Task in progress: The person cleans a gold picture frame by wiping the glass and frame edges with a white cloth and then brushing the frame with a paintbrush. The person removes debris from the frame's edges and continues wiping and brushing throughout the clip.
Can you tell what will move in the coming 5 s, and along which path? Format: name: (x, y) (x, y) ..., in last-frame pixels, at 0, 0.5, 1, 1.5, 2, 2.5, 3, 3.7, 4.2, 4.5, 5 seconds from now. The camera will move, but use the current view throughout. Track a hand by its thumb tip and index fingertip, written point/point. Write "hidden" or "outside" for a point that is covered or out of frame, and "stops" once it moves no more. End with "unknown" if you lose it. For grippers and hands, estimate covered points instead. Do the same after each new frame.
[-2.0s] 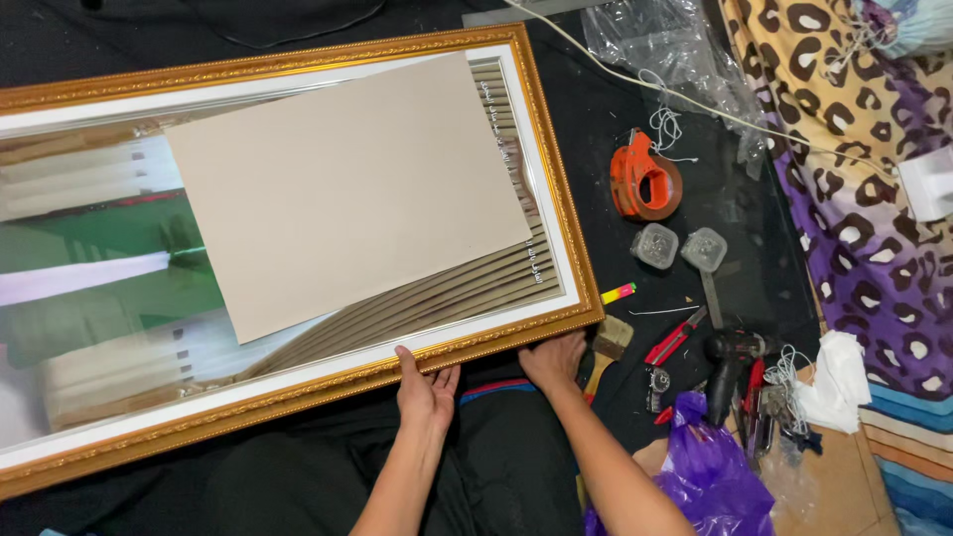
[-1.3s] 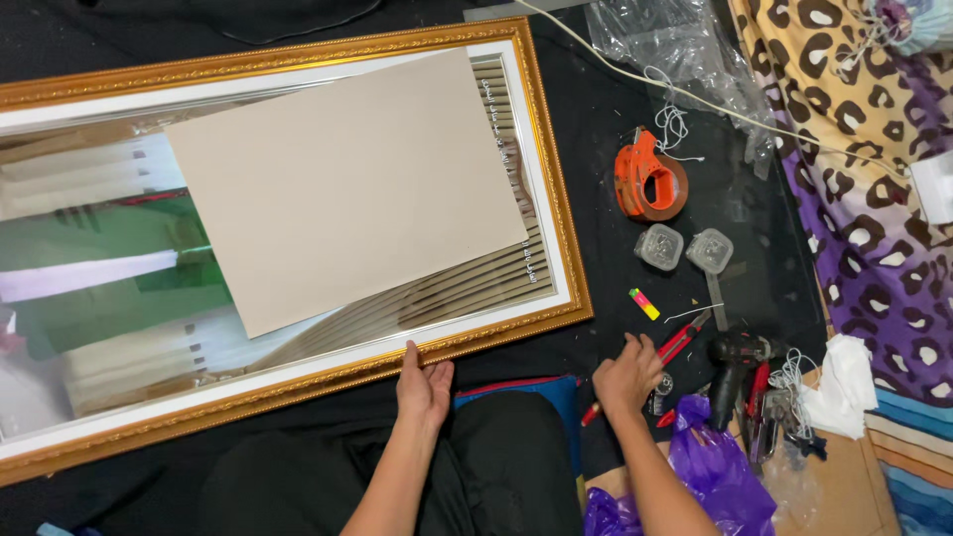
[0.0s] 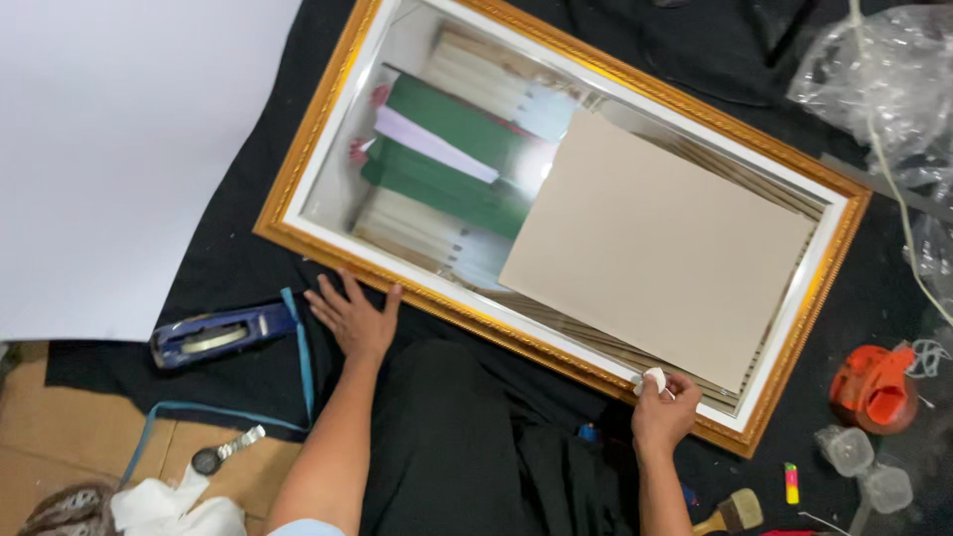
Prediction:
small crumpled white tissue: (652, 381) (595, 337) (554, 312) (486, 299) (390, 275) (308, 243) (311, 189) outside (336, 101) (287, 183) (388, 9)
left hand: (399, 292)/(336, 272) (438, 333)/(346, 285) (443, 334)/(350, 290) (427, 312)/(355, 292) (346, 282)/(304, 269) (346, 286)/(308, 274) (347, 284)/(311, 272) (367, 291)/(331, 280) (369, 292)/(325, 277) stops
right hand: (650, 374)/(670, 375) (592, 333)/(600, 331) (554, 324)/(551, 318) (513, 314)/(509, 308) (395, 275)/(393, 266) (323, 258)/(304, 242) (313, 207)/(311, 202) outside (379, 40)/(389, 36) (287, 213)/(299, 198) (385, 28)/(402, 6)

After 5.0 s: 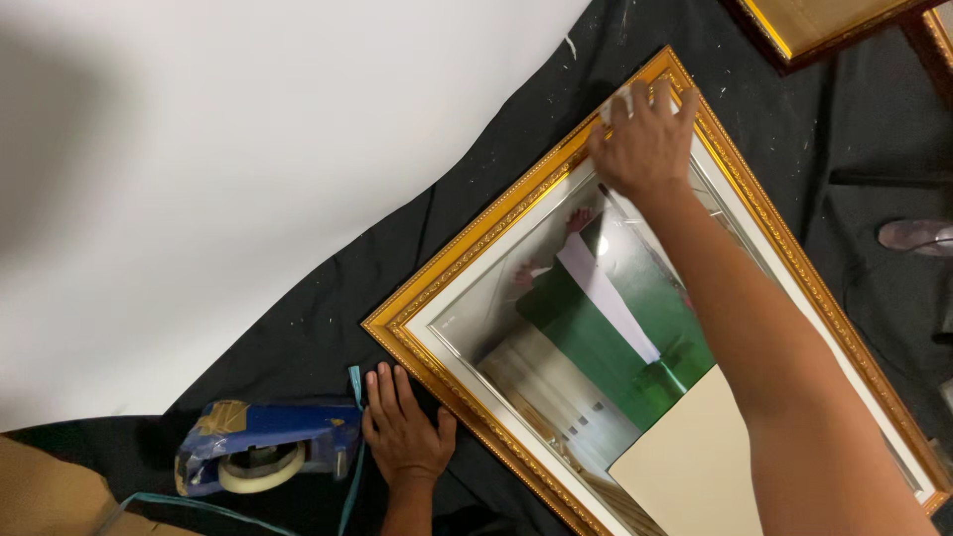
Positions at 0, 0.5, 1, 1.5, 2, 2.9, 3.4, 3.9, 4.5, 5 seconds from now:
small crumpled white tissue: (612, 107) (575, 110) (344, 293) (460, 405) (589, 528) outside outside outside outside (912, 500)
left hand: (443, 404)/(396, 369) (428, 392)/(380, 358) (439, 380)/(399, 339) (424, 378)/(392, 347) (404, 376)/(371, 345) outside outside outside outside outside/(529, 535)
right hand: (600, 128)/(625, 109) (557, 120)/(581, 111) (343, 346)/(347, 293) (480, 442)/(466, 402) outside/(588, 525) outside outside outside outside (915, 501)/(913, 492)

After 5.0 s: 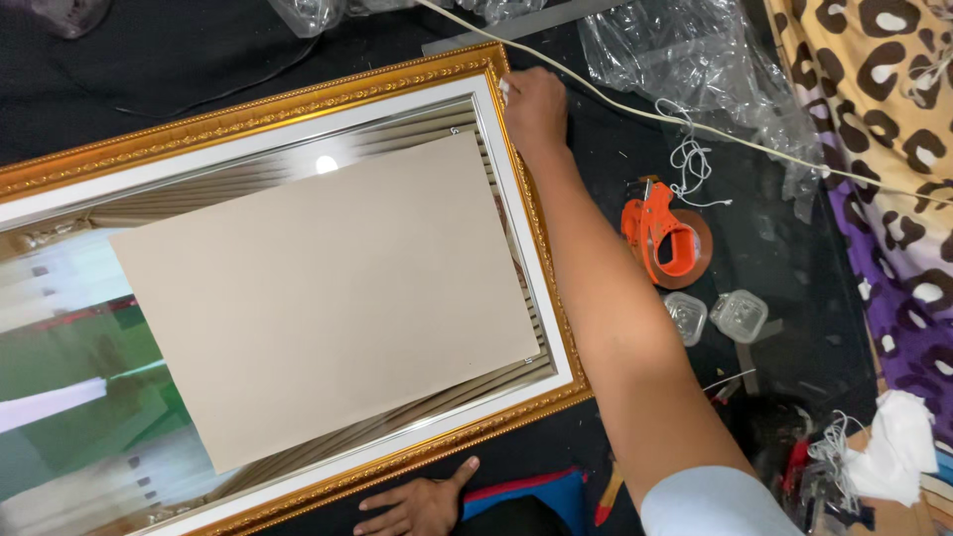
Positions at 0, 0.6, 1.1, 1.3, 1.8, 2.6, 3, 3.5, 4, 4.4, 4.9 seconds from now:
small crumpled white tissue: (505, 88) (583, 387) (503, 123) (480, 54) (552, 297) (585, 393) (548, 299) (480, 47) (410, 73) (259, 106) (170, 136)
left hand: (461, 458)/(355, 510) (467, 456)/(359, 506) (466, 462)/(363, 511) (465, 465)/(361, 514) (464, 458)/(353, 510) outside unknown
right hand: (504, 86)/(497, 80) (589, 377)/(581, 366) (513, 123)/(502, 115) (491, 57)/(482, 53) (560, 292)/(551, 282) (594, 390)/(593, 373) (551, 290)/(553, 284) (483, 71)/(476, 50) (419, 74)/(411, 68) (273, 130)/(261, 117) (190, 178)/(175, 147)

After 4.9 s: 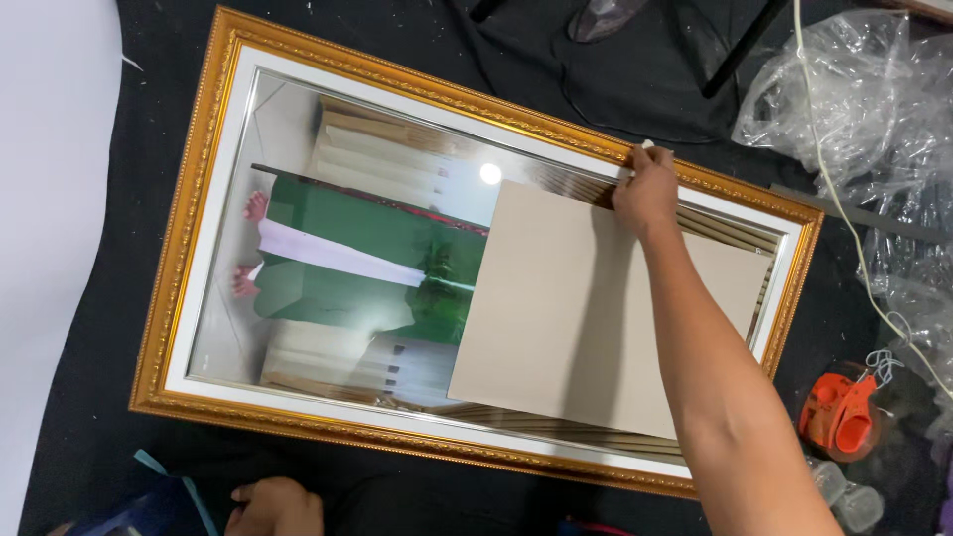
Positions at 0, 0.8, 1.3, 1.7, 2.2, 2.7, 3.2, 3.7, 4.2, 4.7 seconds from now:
small crumpled white tissue: (646, 146) (310, 50) (254, 79) (224, 182) (207, 278) (190, 379) (264, 180) (231, 354) (332, 398) (322, 410)
left hand: (236, 484)/(236, 493) (247, 493)/(261, 512) (243, 490)/(255, 515) (232, 480)/(233, 507) (224, 480)/(231, 507) (225, 481)/(229, 509) (231, 484)/(234, 510) (228, 487)/(234, 513) (245, 478)/(231, 500) (203, 438)/(170, 439)
right hand: (631, 177)/(634, 152) (311, 95)/(302, 53) (258, 67)/(252, 60) (226, 181)/(221, 176) (249, 207)/(241, 203) (207, 374)/(191, 365) (285, 182)/(262, 170) (252, 352)/(226, 338) (337, 394)/(341, 394) (321, 391)/(317, 381)

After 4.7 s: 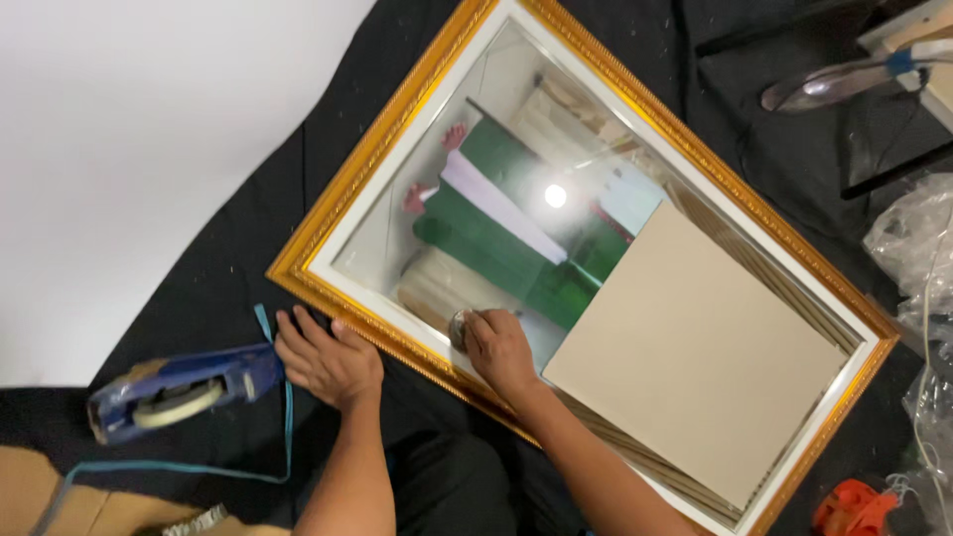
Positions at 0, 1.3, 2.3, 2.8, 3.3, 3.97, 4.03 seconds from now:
small crumpled white tissue: (460, 323) (458, 184) hidden hidden (581, 92) (605, 130) (588, 147)
left hand: (336, 307)/(297, 296) (343, 313)/(304, 301) (356, 307)/(302, 301) stops
right hand: (465, 306)/(466, 295) (467, 182)/(464, 176) (388, 248)/(376, 228) (523, 72)/(526, 72) (576, 104)/(577, 104) (591, 152)/(593, 152) (576, 174)/(577, 174)

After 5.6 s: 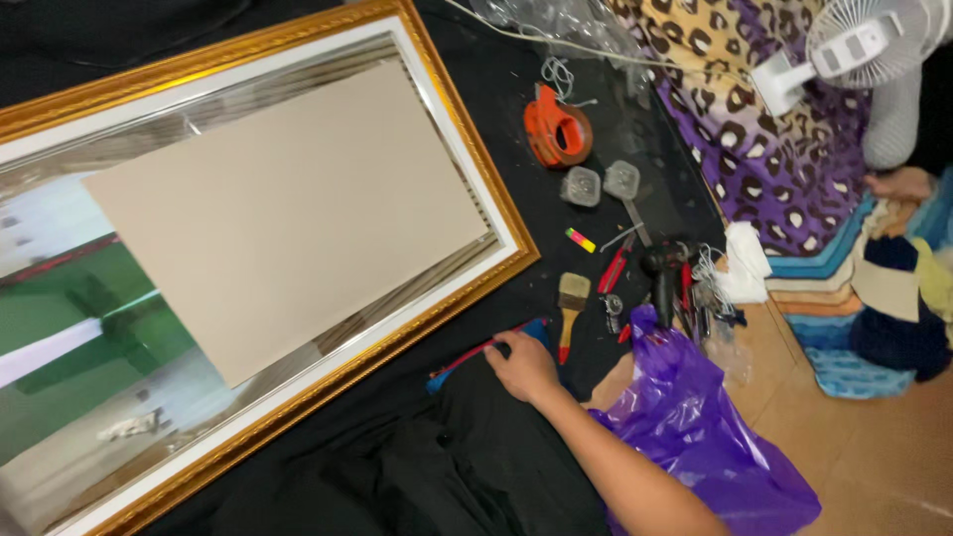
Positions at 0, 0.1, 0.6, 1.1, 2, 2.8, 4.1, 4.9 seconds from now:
white cloth sheet: (743, 264) (743, 264) (743, 264) (743, 264) (735, 227) (720, 205) outside outside
left hand: (148, 474)/(105, 509) (185, 443)/(142, 464) (440, 397)/(362, 386) (515, 328)/(435, 355) (487, 315)/(416, 350) (481, 320)/(408, 353) outside outside
right hand: (490, 351)/(501, 341) (492, 349)/(501, 338) (515, 335)/(521, 327) (665, 288)/(672, 292) (717, 248)/(730, 242) (712, 239)/(728, 243) (342, 411)/(398, 343) (314, 401)/(407, 339)

